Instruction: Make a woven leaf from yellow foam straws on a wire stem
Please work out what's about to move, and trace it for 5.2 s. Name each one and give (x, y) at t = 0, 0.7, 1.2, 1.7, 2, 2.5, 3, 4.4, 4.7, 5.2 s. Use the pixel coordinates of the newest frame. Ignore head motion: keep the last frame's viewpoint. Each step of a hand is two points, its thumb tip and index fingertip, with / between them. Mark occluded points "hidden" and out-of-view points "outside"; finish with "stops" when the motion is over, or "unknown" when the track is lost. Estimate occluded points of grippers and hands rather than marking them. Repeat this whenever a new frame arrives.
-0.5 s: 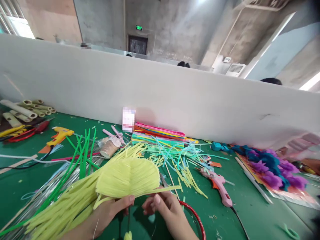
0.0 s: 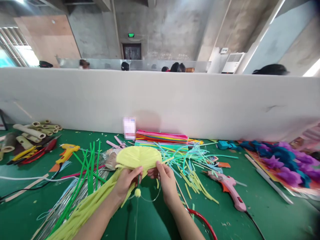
woven yellow leaf on wire stem: (138, 159) (142, 157) (140, 158) (138, 159) (139, 160) (138, 161) (135, 159) (133, 157) (134, 158) (132, 157)
left hand: (142, 166)/(140, 177) (142, 161)/(140, 173) (143, 164)/(141, 174) (144, 164)/(145, 171) (146, 165)/(149, 174) (145, 164)/(150, 173) (142, 160)/(149, 168) (138, 159)/(143, 162) (139, 159)/(144, 162) (137, 157)/(142, 160)
right hand: (158, 160)/(152, 171) (157, 160)/(151, 172) (158, 162)/(155, 171) (158, 163)/(156, 169) (158, 162)/(156, 170) (158, 162)/(157, 168) (161, 163)/(162, 162) (148, 174)/(152, 157) (146, 176)/(154, 159) (151, 175)/(152, 160)

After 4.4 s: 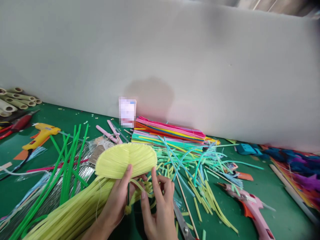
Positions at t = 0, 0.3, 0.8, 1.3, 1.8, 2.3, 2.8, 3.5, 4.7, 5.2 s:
woven yellow leaf on wire stem: (126, 161) (128, 162) (124, 160) (125, 159) (127, 161) (130, 161) (129, 162) (135, 165) (138, 170) (142, 166)
left hand: (133, 165)/(141, 166) (134, 166)/(143, 167) (132, 162)/(139, 163) (132, 163)/(141, 168) (135, 165)/(144, 169) (138, 168)/(142, 163) (136, 166)/(142, 165) (144, 171)/(147, 169) (147, 178)/(148, 194) (146, 181)/(137, 201)
right hand: (147, 192)/(155, 169) (143, 194)/(159, 169) (151, 192)/(155, 171) (155, 188)/(155, 176) (151, 194)/(146, 181) (156, 189)/(148, 174) (151, 189)/(158, 168) (162, 178)/(166, 174) (169, 177)/(165, 183) (171, 176)/(170, 177)

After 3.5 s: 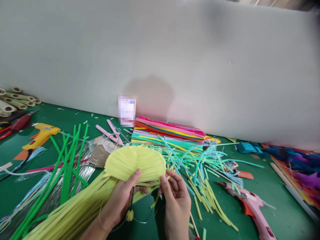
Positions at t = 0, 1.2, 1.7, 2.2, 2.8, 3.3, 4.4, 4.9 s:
woven yellow leaf on wire stem: (135, 165) (139, 169) (142, 165) (145, 161) (135, 168) (133, 170) (131, 177) (127, 173)
left hand: (144, 170)/(148, 169) (148, 177)/(149, 194) (147, 180)/(138, 201) (149, 175)/(141, 194) (147, 177)/(143, 195) (147, 178)/(144, 196) (150, 185)/(146, 201) (142, 176)/(143, 192)
right hand: (163, 177)/(166, 173) (169, 176)/(166, 183) (172, 175)/(170, 176) (171, 175)/(171, 176) (167, 177)/(165, 179) (166, 176)/(168, 176) (162, 180)/(163, 178) (167, 175)/(165, 173)

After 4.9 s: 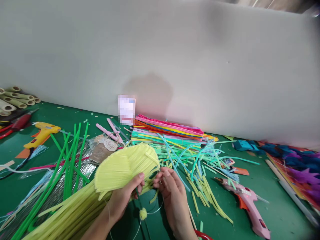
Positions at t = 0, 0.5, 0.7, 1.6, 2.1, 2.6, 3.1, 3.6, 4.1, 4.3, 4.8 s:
left hand: (142, 172)/(142, 188) (147, 179)/(144, 195) (148, 180)/(143, 196) (148, 175)/(143, 193) (149, 177)/(144, 193) (145, 173)/(143, 189) (148, 175)/(148, 184) (148, 180)/(144, 196) (148, 176)/(145, 192) (147, 174)/(144, 189) (151, 181)/(145, 195)
right hand: (165, 171)/(163, 169) (161, 172)/(160, 175) (161, 173)/(161, 171) (157, 175)/(159, 176) (162, 173)/(159, 175) (158, 175)/(154, 179) (158, 174)/(156, 175) (162, 173)/(162, 170) (164, 172)/(161, 169) (164, 171)/(156, 177) (161, 171)/(156, 183)

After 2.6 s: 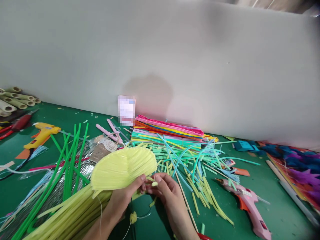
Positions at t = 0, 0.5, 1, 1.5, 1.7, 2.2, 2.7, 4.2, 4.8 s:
woven yellow leaf on wire stem: (125, 169) (125, 170) (129, 170) (128, 169) (127, 168) (129, 171) (129, 171) (131, 168) (132, 169)
left hand: (145, 174)/(142, 190) (147, 175)/(148, 184) (148, 181)/(144, 197) (147, 177)/(144, 193) (146, 174)/(144, 190) (150, 182)/(145, 195) (149, 181)/(144, 193) (140, 166)/(142, 169) (145, 171)/(144, 185)
right hand: (157, 175)/(154, 179) (158, 174)/(155, 176) (161, 174)/(161, 171) (163, 172)/(160, 170) (164, 171)/(156, 178) (160, 172)/(156, 183) (158, 174)/(155, 182) (160, 173)/(153, 186) (159, 174)/(156, 186)

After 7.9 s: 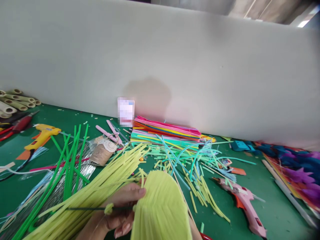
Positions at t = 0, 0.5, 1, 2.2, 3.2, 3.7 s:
woven yellow leaf on wire stem: (159, 208) (153, 207) (148, 207) (149, 205) (148, 209) (143, 231)
spool of jute twine: (102, 152) (102, 152) (109, 141) (115, 134) stops
long yellow foam straw: (82, 197) (84, 169) (85, 149) (91, 131) (96, 129) (100, 156)

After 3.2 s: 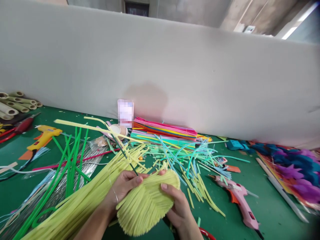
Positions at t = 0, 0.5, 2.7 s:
woven yellow leaf on wire stem: (147, 202) (142, 221) outside
long yellow foam straw: (98, 129) (102, 153) hidden
left hand: (142, 177)/(142, 180) (136, 201)/(138, 192) outside
right hand: (161, 186)/(156, 175) (162, 201)/(159, 187) outside

